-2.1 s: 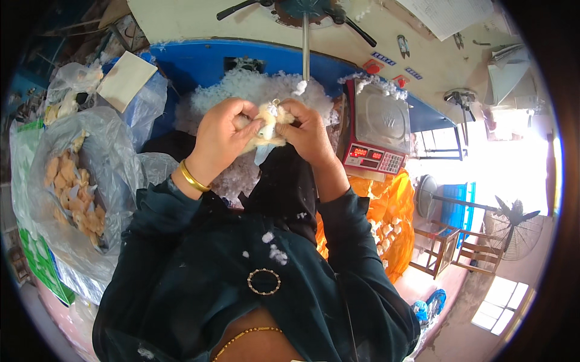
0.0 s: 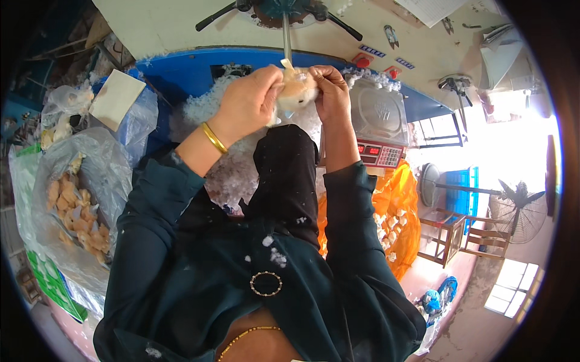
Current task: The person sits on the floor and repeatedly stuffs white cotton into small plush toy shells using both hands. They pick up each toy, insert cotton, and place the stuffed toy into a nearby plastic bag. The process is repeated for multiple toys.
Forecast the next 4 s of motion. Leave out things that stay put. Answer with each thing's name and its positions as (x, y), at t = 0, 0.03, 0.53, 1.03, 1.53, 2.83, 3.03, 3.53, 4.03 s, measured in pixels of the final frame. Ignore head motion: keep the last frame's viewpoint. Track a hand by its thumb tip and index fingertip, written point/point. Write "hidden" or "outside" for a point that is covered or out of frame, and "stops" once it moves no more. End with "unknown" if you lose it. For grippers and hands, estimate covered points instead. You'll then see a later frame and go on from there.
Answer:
cream plush toy with blue cone: (295, 91) (294, 91) (326, 140) hidden hidden hidden hidden hidden hidden
cream plush toy with blue cone: hidden hidden (248, 122) (268, 140) (279, 122) (290, 84) (282, 87) (282, 92) (285, 97)
left hand: (275, 81)/(270, 77) (281, 86)/(275, 82) (255, 84)/(257, 96) (273, 138)/(280, 116) (269, 106)/(270, 108) (279, 65)/(272, 73) (272, 65)/(261, 73) (270, 71)/(261, 77) (275, 77)/(267, 78)
right hand: (308, 69)/(314, 72) (310, 68)/(315, 71) (339, 137)/(347, 137) (273, 132)/(270, 132) (297, 105)/(296, 112) (306, 60)/(307, 65) (300, 64)/(306, 74) (302, 71)/(307, 79) (311, 84)/(312, 91)

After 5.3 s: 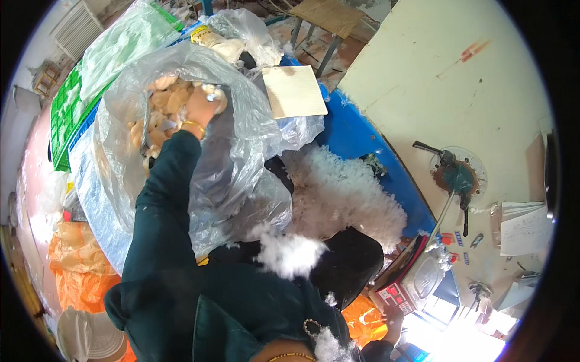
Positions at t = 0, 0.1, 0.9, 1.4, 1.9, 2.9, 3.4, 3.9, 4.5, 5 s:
cream plush toy with blue cone: hidden hidden (391, 225) (386, 249) (393, 248) (430, 204) (422, 231) (416, 238) (417, 232) (389, 284)
cream plush toy with blue cone: (214, 96) (201, 102) (350, 180) (382, 220) (397, 221) (437, 185) (420, 206) (412, 219) (409, 210) (401, 226)
left hand: (216, 98)/(202, 90) (203, 105)/(194, 95) (363, 199)/(360, 186) (387, 238)/(391, 223) (399, 237)/(403, 228) (442, 196)/(443, 190) (426, 219)/(426, 213) (411, 225)/(418, 219) (405, 215)/(414, 211) (399, 243)/(409, 231)
right hand: (386, 307)/(386, 307) (390, 300)/(390, 299) (385, 230)/(390, 224) (392, 252)/(397, 243) (407, 253)/(402, 251) (444, 198)/(436, 197) (439, 226)/(434, 225) (433, 233)/(430, 241) (430, 235)/(429, 242) (396, 285)/(398, 290)

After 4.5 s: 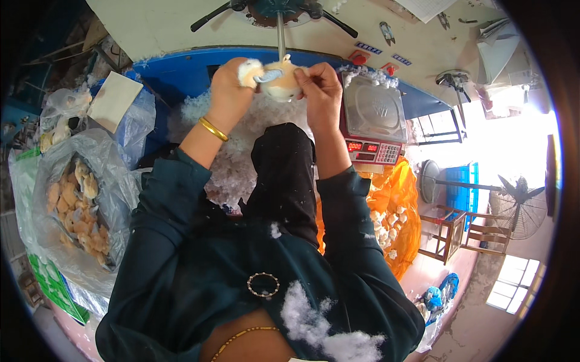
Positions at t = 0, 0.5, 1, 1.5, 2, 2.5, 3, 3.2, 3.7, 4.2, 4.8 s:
cream plush toy with blue cone: (282, 81) (323, 149) hidden hidden hidden hidden hidden hidden hidden hidden hidden
cream plush toy with blue cone: (251, 73) (243, 95) (269, 124) (267, 121) (267, 124) (277, 126) (282, 71) (282, 74) (281, 71) (273, 82) (291, 86)
left hand: (253, 81)/(256, 69) (258, 110)/(263, 90) (259, 112)/(280, 122) (260, 111)/(263, 104) (263, 114)/(261, 104) (271, 106)/(275, 110) (273, 51)/(269, 62) (274, 58)/(269, 67) (271, 50)/(266, 65) (267, 60)/(260, 70) (280, 79)/(276, 82)
right hand: (298, 70)/(306, 76) (331, 143)/(340, 146) (278, 122)/(286, 115) (295, 110)/(290, 109) (295, 112)/(291, 109) (286, 111)/(286, 115) (290, 53)/(290, 62) (290, 53)/(293, 62) (293, 50)/(292, 58) (288, 68)/(294, 72) (307, 65)/(310, 68)

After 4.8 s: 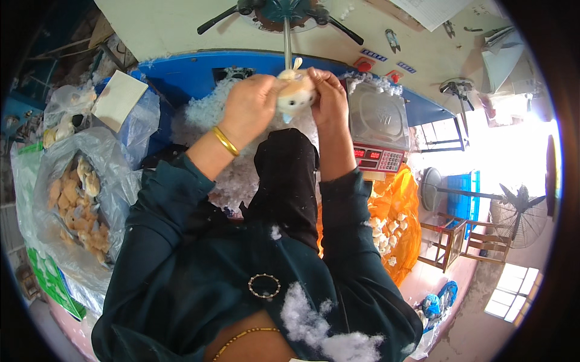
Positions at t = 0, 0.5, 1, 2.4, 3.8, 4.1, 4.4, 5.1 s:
cream plush toy with blue cone: (295, 91) (305, 100) hidden hidden hidden hidden hidden hidden
cream plush toy with blue cone: hidden hidden hidden (275, 134) (282, 88) (287, 54) (281, 67) (291, 87)
cream plush toy with blue cone: hidden hidden hidden (246, 185) (254, 104) (266, 72) (253, 84) (262, 107)
left hand: (283, 84)/(280, 87) (288, 98)/(281, 99) (94, 171)/(73, 170) (256, 155)/(263, 147) (271, 70)/(266, 69) (280, 40)/(276, 41) (267, 55)/(264, 57) (279, 76)/(272, 76)
right hand: (311, 71)/(314, 74) (329, 88)/(327, 88) (396, 189)/(404, 196) (290, 133)/(287, 130) (301, 74)/(292, 74) (297, 41)/(291, 39) (297, 52)/(291, 55) (308, 69)/(310, 76)

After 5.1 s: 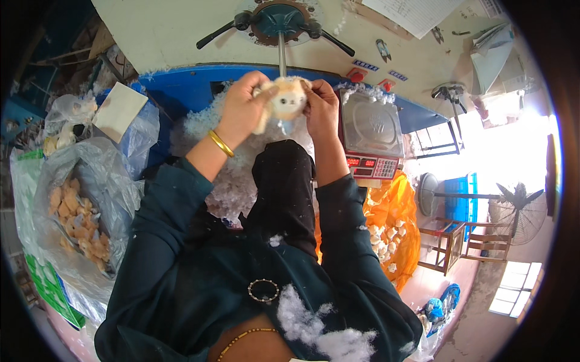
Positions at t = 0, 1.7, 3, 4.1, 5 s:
cream plush toy with blue cone: (260, 119) (267, 145) (281, 89) (279, 103) (293, 99)
left hand: (276, 90)/(269, 90) (270, 113)/(273, 121) (272, 78)/(267, 81) (272, 90)/(261, 98) (273, 104)/(270, 105)
right hand: (303, 82)/(305, 89) (277, 164)/(282, 141) (293, 75)/(292, 84) (293, 93)/(297, 95) (312, 103)/(314, 92)

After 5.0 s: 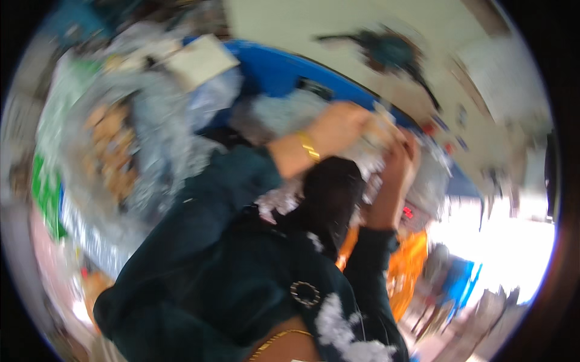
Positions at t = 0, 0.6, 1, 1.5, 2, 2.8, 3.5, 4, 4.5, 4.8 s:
cream plush toy with blue cone: hidden hidden hidden (146, 112) (219, 127) (343, 148) (359, 151) (357, 154) (375, 128) (384, 96)
cream plush toy with blue cone: hidden hidden hidden (126, 102) (188, 99) (258, 128) (330, 162) (328, 178) (350, 135) (364, 103)
left hand: (365, 126)/(361, 126) (168, 106)/(156, 107) (135, 138)/(135, 134) (125, 112)/(123, 112) (176, 115)/(184, 104) (331, 155)/(336, 136) (348, 157)/(347, 149) (346, 149)/(353, 151) (367, 115)/(361, 106) (379, 81)/(373, 77)
right hand: (393, 140)/(397, 131) (419, 229)/(421, 228) (398, 208)/(401, 207) (367, 171)/(368, 166) (250, 145)/(255, 112) (363, 144)/(330, 151) (367, 146)/(361, 144) (358, 154)/(358, 150) (388, 122)/(384, 126) (396, 88)/(391, 89)

